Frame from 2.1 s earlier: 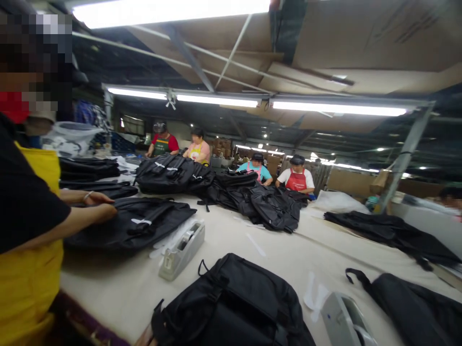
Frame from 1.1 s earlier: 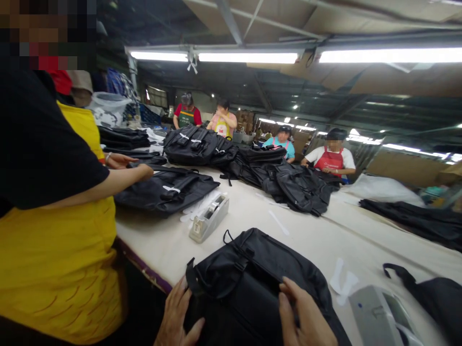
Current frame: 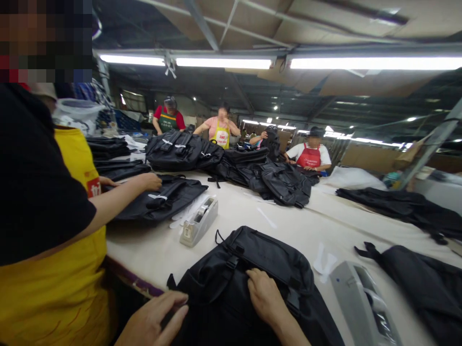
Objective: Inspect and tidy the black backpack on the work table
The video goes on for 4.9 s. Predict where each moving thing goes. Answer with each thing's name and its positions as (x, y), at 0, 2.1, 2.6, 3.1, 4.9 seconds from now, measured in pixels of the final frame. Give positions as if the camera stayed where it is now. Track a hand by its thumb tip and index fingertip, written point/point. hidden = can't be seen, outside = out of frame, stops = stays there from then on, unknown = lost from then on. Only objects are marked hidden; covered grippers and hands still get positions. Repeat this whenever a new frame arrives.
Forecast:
black backpack: (249, 288) hidden hidden (255, 277) (258, 295)

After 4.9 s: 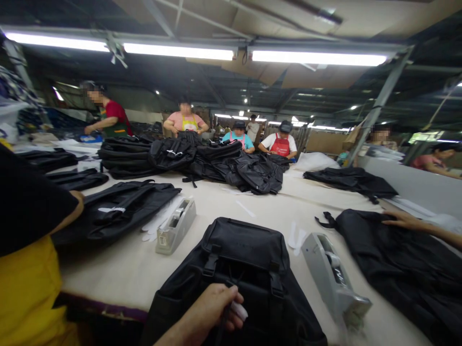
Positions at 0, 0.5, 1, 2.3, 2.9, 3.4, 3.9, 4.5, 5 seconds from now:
black backpack: (238, 284) (236, 280) (235, 280) (232, 296) (237, 301) (239, 292) (238, 284) stops
left hand: (239, 284)/(242, 302) (247, 298)/(245, 321) (239, 304)/(238, 327) (229, 314)/(234, 334) (216, 285)/(220, 283) (231, 299)/(232, 310) (231, 291)/(236, 301) (223, 261)/(232, 252) (230, 240)/(233, 239)

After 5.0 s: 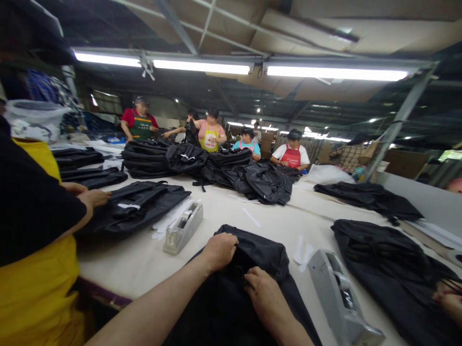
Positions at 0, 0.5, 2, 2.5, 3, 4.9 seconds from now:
black backpack: (240, 288) (237, 285) (233, 252) (235, 270) (243, 295) (230, 283)
left hand: (234, 246)/(237, 245) (230, 247)/(234, 248) (146, 216)/(149, 220) (160, 224)/(161, 225) (239, 279)/(240, 276) (225, 298)/(230, 305)

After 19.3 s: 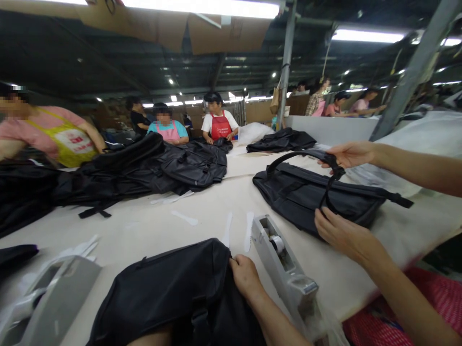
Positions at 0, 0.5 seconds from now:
black backpack: (180, 303) (175, 317)
right hand: (231, 257)/(230, 269) (233, 255)/(230, 255)

